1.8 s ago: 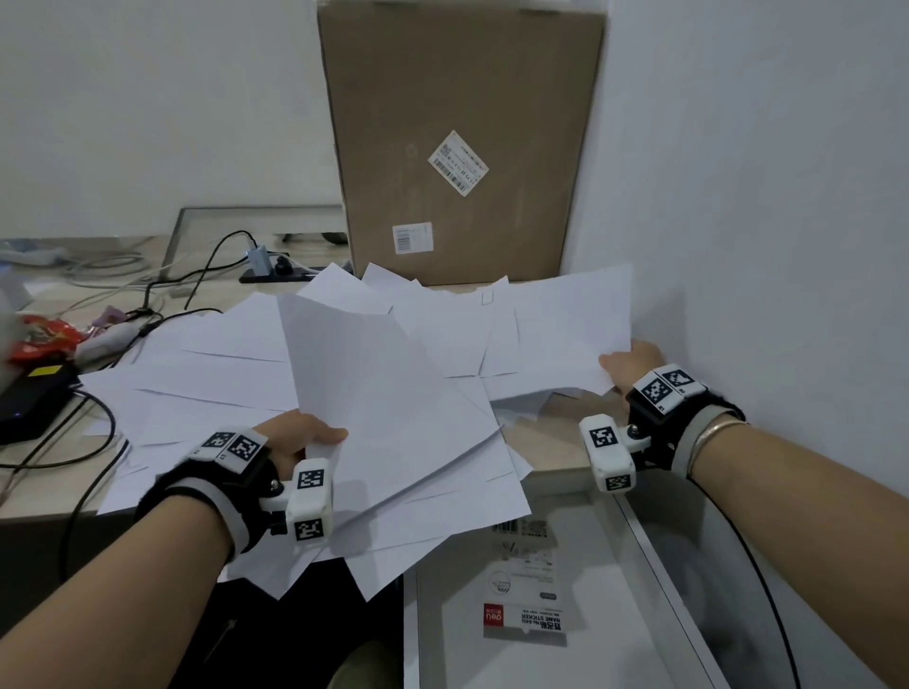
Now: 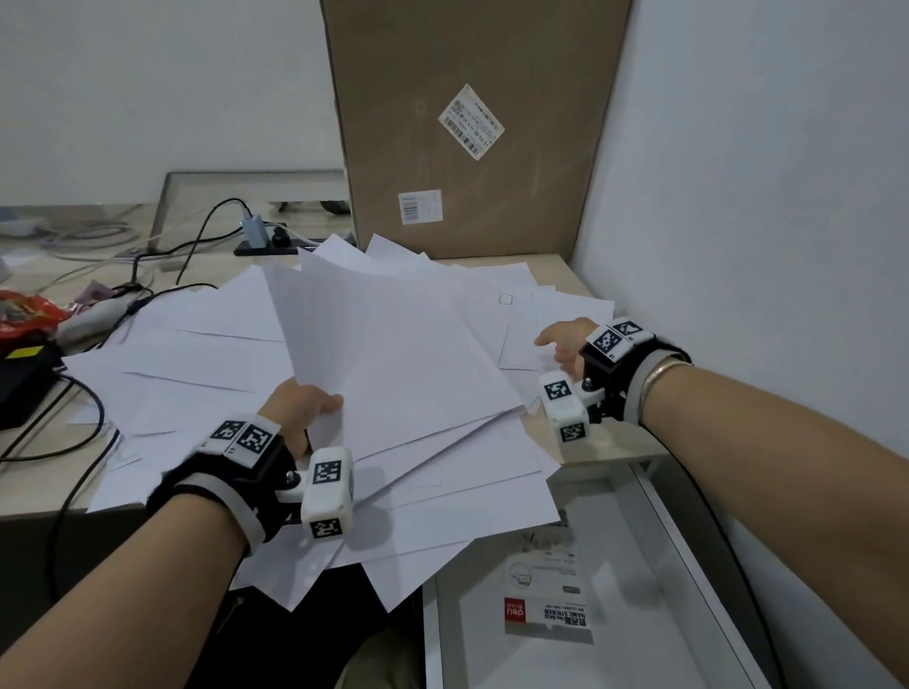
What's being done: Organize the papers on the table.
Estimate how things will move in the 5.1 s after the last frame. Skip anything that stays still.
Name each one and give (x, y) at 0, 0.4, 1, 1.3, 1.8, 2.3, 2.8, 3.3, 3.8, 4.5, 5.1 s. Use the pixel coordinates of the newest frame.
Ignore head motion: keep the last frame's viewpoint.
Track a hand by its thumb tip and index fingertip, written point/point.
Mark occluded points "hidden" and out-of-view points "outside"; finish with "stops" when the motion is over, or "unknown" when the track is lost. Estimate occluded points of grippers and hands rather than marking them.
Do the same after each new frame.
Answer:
stack of white paper: (391, 367) (391, 367) (390, 369) (389, 368) (391, 366) (392, 376) (431, 412) (419, 409) (430, 417) (441, 405) (430, 401)
white paper sheets: (547, 324) (547, 324) (519, 339) (511, 334) (499, 318) (588, 247) (570, 254) (475, 361) hidden hidden hidden
left hand: (339, 405)/(334, 394) (340, 407)/(339, 396) (338, 406)/(341, 394) (339, 407)/(342, 395) (339, 408)/(342, 397) (338, 412)/(342, 407) (387, 433)/(390, 434) (393, 440)/(386, 443) (388, 427)/(394, 442) (401, 452)/(396, 449) (374, 429)/(357, 441)
right hand: (534, 343)/(548, 348) (538, 339)/(550, 330) (522, 311)/(521, 322) (510, 322)/(519, 335) (502, 319)/(530, 311) (634, 269)/(638, 271) (617, 301)/(604, 301) (539, 395)/(539, 386) (522, 436)/(531, 442) (528, 405)/(539, 408) (530, 388)/(524, 393)

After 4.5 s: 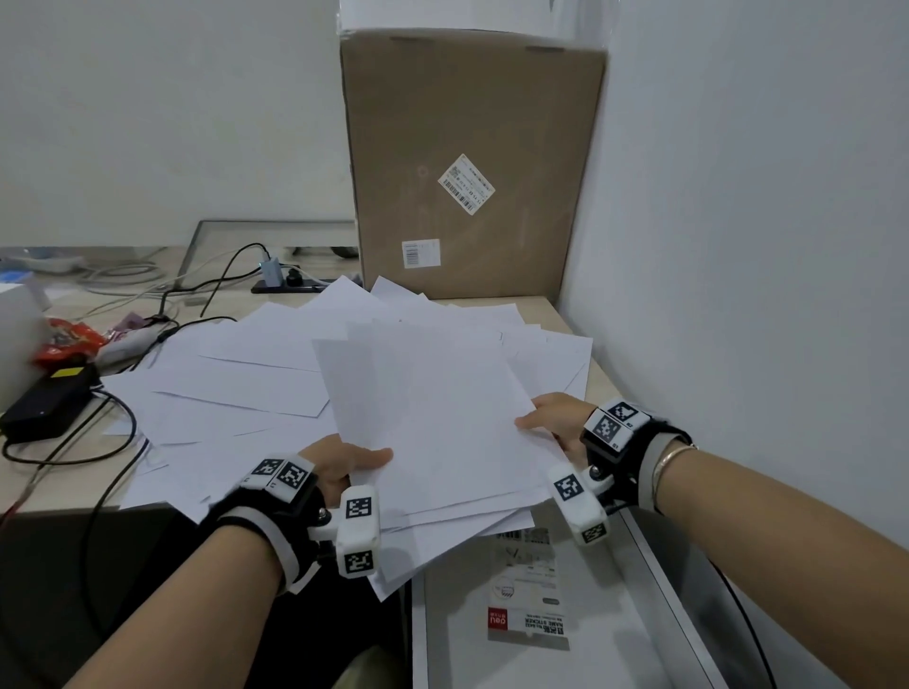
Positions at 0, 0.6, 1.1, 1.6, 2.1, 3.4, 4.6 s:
stack of white paper: (433, 423) (424, 419) (386, 400) (387, 403) (392, 407) (423, 442) (426, 395)
white paper sheet with corner mark: hidden hidden hidden (471, 345) (568, 271) (496, 383) hidden
left hand: (397, 462)/(392, 462) (373, 443)/(358, 454) (342, 434)/(329, 444) (343, 432)/(335, 442) (346, 429)/(331, 442) (388, 435)/(392, 452) (375, 426)/(358, 424)
right hand: (511, 426)/(522, 430) (513, 411)/(508, 416) (492, 354)/(501, 352) (474, 348)/(483, 346) (603, 312)/(600, 317) (552, 411)/(559, 419) (560, 366)/(574, 369)

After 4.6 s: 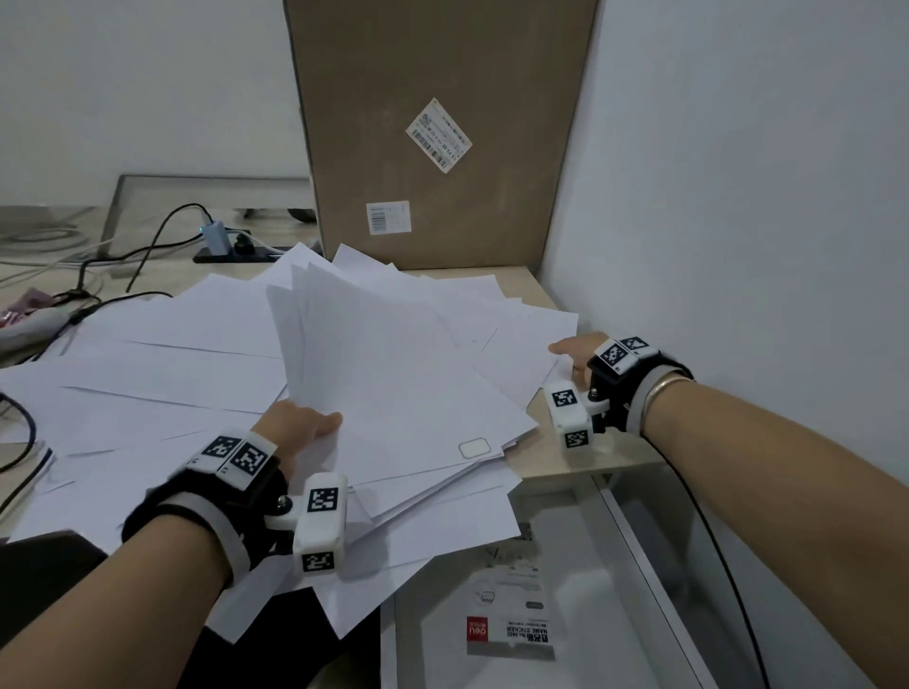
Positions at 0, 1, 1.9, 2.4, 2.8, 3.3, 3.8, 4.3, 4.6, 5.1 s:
stack of white paper: (395, 384) (389, 390) (409, 416) (437, 366) (470, 335) (449, 298) (461, 310) (481, 324) (478, 336) (485, 329)
pair of white paper sheets: (525, 345) (582, 251) (461, 396) hidden hidden hidden hidden hidden hidden hidden
left hand: (336, 421)/(318, 418) (345, 420)/(322, 419) (404, 456)/(399, 471) (438, 445)/(448, 462) (326, 383)/(256, 402) (306, 315)/(299, 310) (344, 324)/(332, 308) (383, 341)/(372, 277) (369, 308)/(341, 268) (372, 312)/(366, 292)
right hand: (545, 348)/(559, 349) (631, 291)/(631, 298) (499, 447)/(500, 471) (516, 422)/(505, 408) (549, 385)/(553, 369) (572, 342)/(554, 309) (569, 338)/(558, 314) (586, 341)/(561, 316) (588, 346)/(564, 318) (583, 321)/(579, 314)

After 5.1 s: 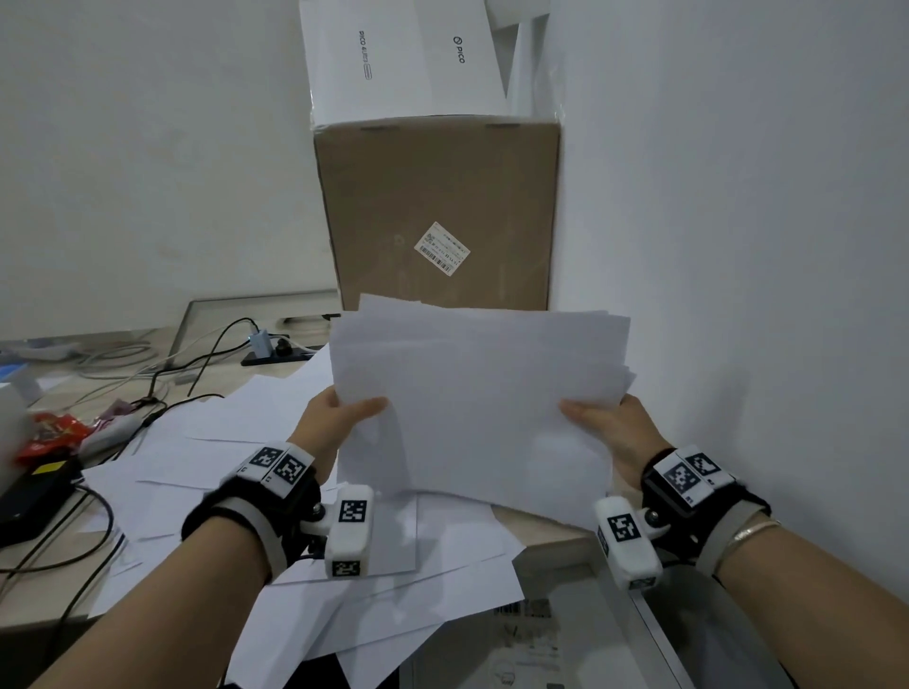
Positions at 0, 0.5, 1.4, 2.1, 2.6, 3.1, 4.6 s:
stack of white paper: (479, 409) (505, 409) (501, 412) (504, 413) (507, 411) (497, 417) (462, 376)
left hand: (384, 401)/(380, 385) (424, 399)/(404, 363) (416, 392)/(400, 382) (399, 337)/(386, 350) (390, 320)/(391, 343) (431, 406)/(423, 382) (471, 416)/(489, 425)
right hand: (555, 398)/(560, 391) (594, 388)/(590, 372) (580, 396)/(583, 391) (581, 402)/(588, 390) (580, 372)/(587, 373) (610, 308)/(633, 325) (524, 424)/(523, 407)

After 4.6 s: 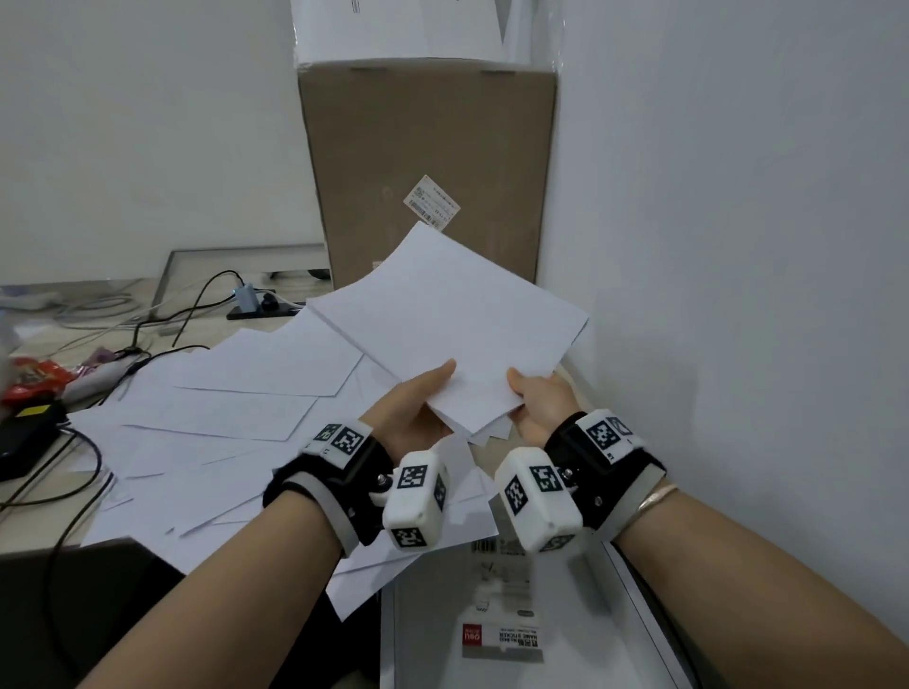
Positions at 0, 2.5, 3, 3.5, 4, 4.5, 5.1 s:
stack of white paper: (447, 327) (363, 392) (379, 415) (396, 441) (384, 448) (405, 427) (400, 425)
bunch of white paper sheets: hidden (536, 307) (523, 281) (506, 245) (441, 402) (419, 413) hidden
left hand: (455, 365)/(472, 375) (344, 437)/(326, 444) unknown
right hand: (506, 375)/(506, 359) (581, 348)/(595, 342) unknown

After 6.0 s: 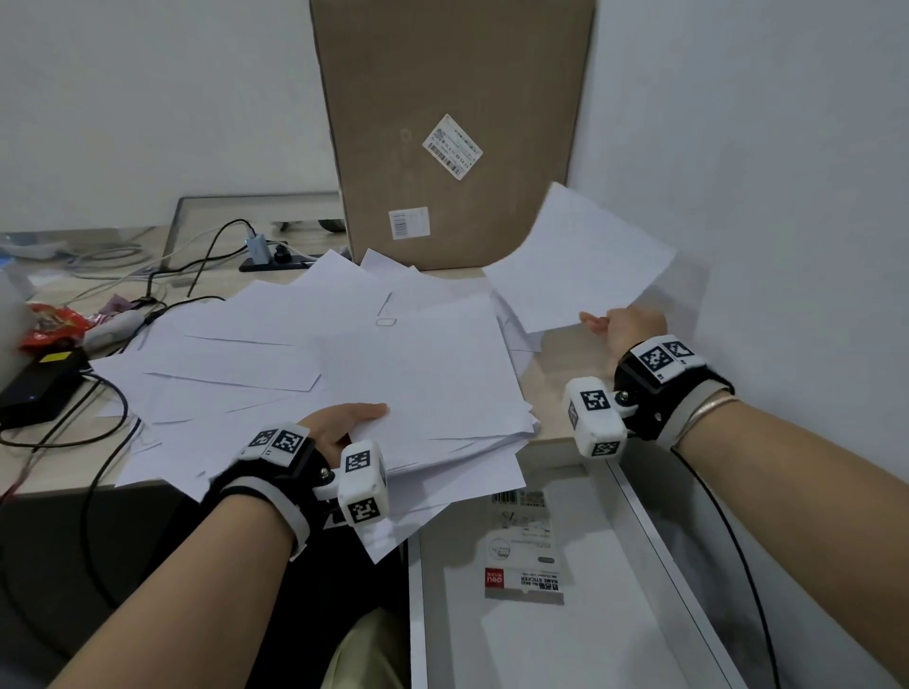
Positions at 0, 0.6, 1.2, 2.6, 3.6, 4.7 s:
stack of white paper: (423, 384) (409, 398) (427, 307) (450, 230) (455, 232) (378, 246)
single white paper sheet: (575, 263) (450, 369) hidden hidden hidden hidden
left hand: (397, 415)/(386, 432) (379, 386)/(386, 408) (383, 353)/(380, 348) (395, 241)/(389, 226) (407, 285)/(412, 283) (351, 291)/(346, 291)
right hand: (613, 321)/(603, 318) (489, 394)/(486, 394) (517, 309)/(523, 309) (496, 245)/(504, 225) (488, 267)/(487, 254) (506, 280)/(505, 281)

